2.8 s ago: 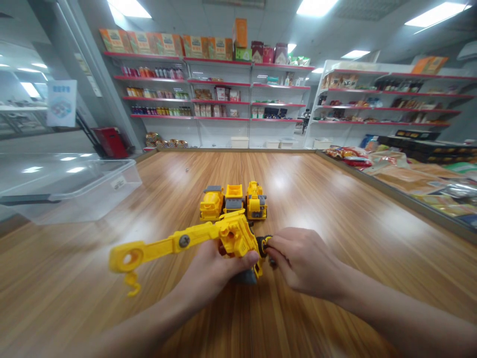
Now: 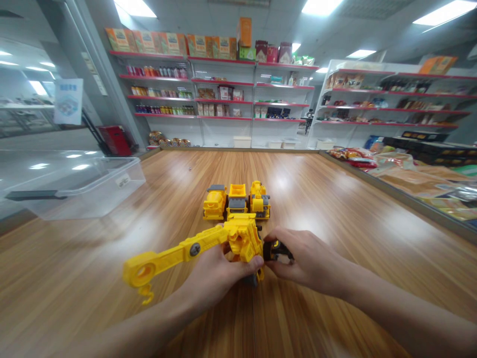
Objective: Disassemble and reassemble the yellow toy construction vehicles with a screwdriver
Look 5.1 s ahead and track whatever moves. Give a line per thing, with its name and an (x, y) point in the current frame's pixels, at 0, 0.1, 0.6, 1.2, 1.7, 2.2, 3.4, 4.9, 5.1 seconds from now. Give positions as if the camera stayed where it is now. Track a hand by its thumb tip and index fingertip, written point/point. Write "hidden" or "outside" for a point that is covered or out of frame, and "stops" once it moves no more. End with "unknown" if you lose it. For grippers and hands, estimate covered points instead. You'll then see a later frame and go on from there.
yellow toy crane truck: (241, 243) (241, 242) (230, 231) stops
black screwdriver: (283, 251) (284, 251) (284, 255) (285, 260) (288, 260) (281, 243) (277, 246) (269, 231) (260, 237)
black and yellow toy wheel: (268, 251) (268, 251) (272, 277) (272, 277) (272, 277) (272, 277) (285, 255) (283, 260) (283, 260)
left hand: (263, 257)/(260, 242) (262, 254)/(258, 240) (250, 237)/(244, 231) (251, 237)/(244, 229) (251, 237)/(244, 229) (250, 235)/(242, 223) (249, 232)/(241, 221) (248, 234)/(240, 222) (242, 234)/(238, 222)
right hand: (272, 263)/(267, 247) (276, 260)/(269, 247) (287, 302)/(270, 269) (285, 267)/(283, 265) (290, 265)/(287, 265) (279, 246)/(269, 242) (273, 265)/(271, 249) (268, 233)/(266, 235) (260, 239)/(264, 241)

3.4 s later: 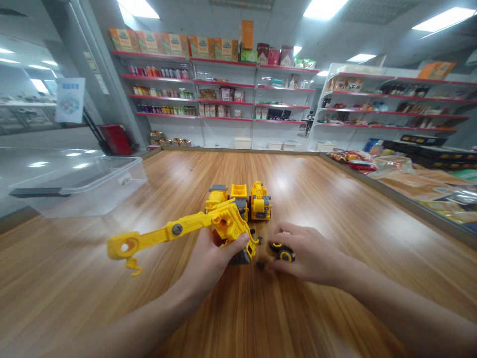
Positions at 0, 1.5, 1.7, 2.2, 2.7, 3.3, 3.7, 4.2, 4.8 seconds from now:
yellow toy crane truck: (230, 228) (231, 228) (232, 229) (233, 234) (236, 241) (245, 251) (237, 243) (236, 247) (242, 245)
black screwdriver: (278, 247) (269, 231) (260, 237) (265, 232) (279, 228) (288, 237) (285, 244) (278, 250) (282, 245)
left hand: (251, 232)/(242, 221) (250, 234)/(242, 222) (244, 234)/(240, 222) (245, 240)/(241, 220) (251, 231)/(244, 224) (252, 256)/(256, 245) (238, 248)/(244, 236) (229, 250)/(234, 235) (248, 247)/(251, 236)
right hand: (274, 265)/(272, 250) (269, 233)/(267, 235) (260, 239)/(264, 241) (262, 233)/(263, 234) (273, 233)/(270, 233) (279, 238)/(273, 240) (279, 247)/(262, 236) (276, 259)/(267, 245) (275, 250)/(272, 239)

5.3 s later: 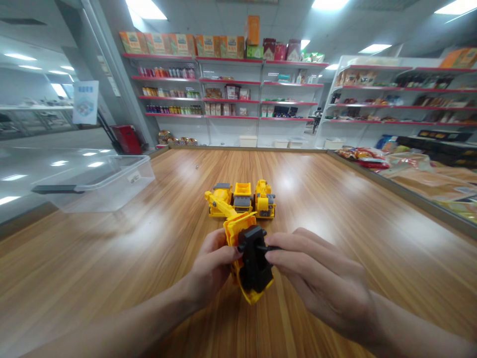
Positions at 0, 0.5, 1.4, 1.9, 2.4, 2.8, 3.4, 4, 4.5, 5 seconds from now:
yellow toy crane truck: (247, 252) (244, 242) (244, 247) (242, 249) (240, 243) (243, 255) (244, 240) (248, 244) (250, 244) (250, 247)
black screwdriver: (271, 250) (285, 251) (287, 248) (281, 263) (289, 261) (285, 263) (284, 249) (282, 249) (285, 248) (286, 252)
left hand: (245, 251)/(252, 237) (249, 247)/(250, 231) (246, 249)/(249, 234) (240, 248)/(241, 234) (242, 250)/(243, 236) (238, 254)/(239, 237) (249, 245)/(249, 237) (259, 256)/(253, 235) (264, 256)/(257, 238) (264, 257)/(257, 241)
right hand: (289, 264)/(268, 260) (279, 256)/(272, 243) (289, 262)/(266, 250) (274, 271)/(268, 252) (273, 261)/(271, 254) (271, 262)/(268, 251) (273, 252)/(267, 242) (276, 249)/(273, 253) (276, 246)/(276, 256) (271, 248)/(279, 268)

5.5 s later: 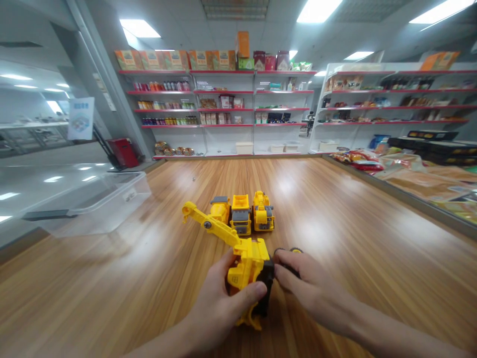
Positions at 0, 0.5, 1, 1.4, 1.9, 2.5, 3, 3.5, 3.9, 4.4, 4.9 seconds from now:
black screwdriver: (286, 268) (277, 262) (288, 270) (291, 268) (290, 270) (291, 271) (291, 270) (291, 269) (292, 261) (308, 271) (378, 315)
small gray screw: hidden hidden hidden hidden hidden hidden hidden hidden (273, 280) (351, 320) hidden
left hand: (263, 285)/(256, 261) (264, 281)/(259, 262) (260, 272)/(259, 257) (260, 274)/(258, 257) (271, 289)/(260, 257) (270, 288)/(260, 260) (269, 288)/(259, 258) (268, 285)/(257, 257) (269, 276)/(255, 250) (264, 269)/(252, 250) (267, 273)/(253, 253)
right hand: (274, 265)/(280, 285) (275, 263)/(283, 290) (271, 271)/(280, 289) (276, 265)/(284, 286) (275, 267)/(285, 285) (275, 267)/(286, 287) (280, 273)/(279, 270) (275, 271)/(279, 281) (283, 262)/(287, 272) (300, 285)/(308, 284) (406, 352)/(402, 335)

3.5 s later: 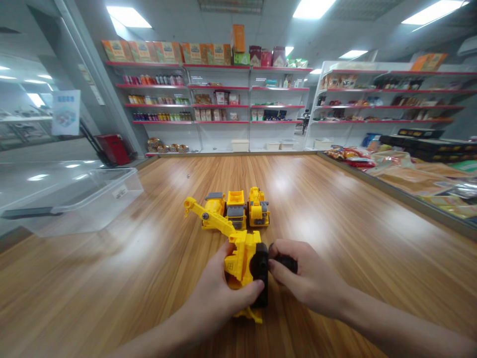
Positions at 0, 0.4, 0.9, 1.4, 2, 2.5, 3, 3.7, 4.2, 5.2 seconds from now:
yellow toy crane truck: (244, 262) (241, 258) (238, 257) (241, 259) (243, 264) (245, 265) (250, 266) (237, 269) (241, 269) (240, 266)
black screwdriver: (285, 263) (286, 254) (302, 264) (368, 304) (289, 240) (292, 244) (287, 252) (290, 274) (289, 279) (283, 270)
small gray screw: hidden (267, 273) (342, 309) hidden hidden hidden hidden hidden hidden hidden
left hand: (262, 278)/(252, 252) (263, 269)/(250, 245) (258, 263)/(246, 244) (262, 267)/(248, 248) (265, 271)/(252, 248) (266, 276)/(252, 249) (269, 281)/(260, 250) (229, 286)/(246, 250) (246, 285)/(252, 255) (251, 267)/(248, 249)
right hand: (270, 264)/(274, 274) (278, 256)/(281, 265) (294, 277)/(301, 276) (393, 337)/(390, 321) (279, 247)/(289, 253) (281, 248)/(287, 255) (272, 251)/(269, 255) (292, 284)/(282, 269) (285, 286)/(279, 273) (284, 275)/(274, 267)

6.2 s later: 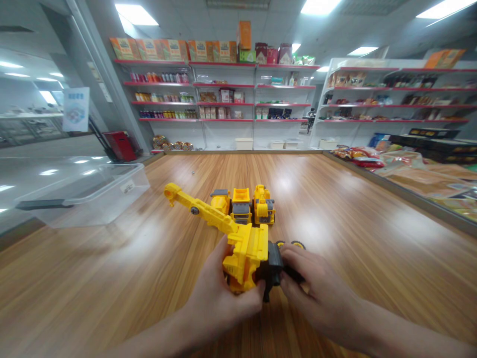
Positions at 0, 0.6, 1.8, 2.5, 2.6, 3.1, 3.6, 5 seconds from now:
black screwdriver: (294, 274) (297, 278) (298, 271) (299, 272) (301, 271) (300, 274) (300, 278) (319, 236)
left hand: (269, 284)/(259, 249) (268, 292)/(262, 254) (266, 284)/(260, 253) (268, 286)/(261, 253) (267, 286)/(260, 254) (267, 287)/(259, 255) (267, 287)/(260, 254) (261, 264)/(250, 242)
right hand: (283, 276)/(279, 279) (284, 273)/(283, 287) (282, 271)/(278, 248) (283, 275)/(277, 241) (284, 268)/(275, 238) (279, 269)/(274, 240) (280, 281)/(276, 240) (300, 236)/(298, 235)

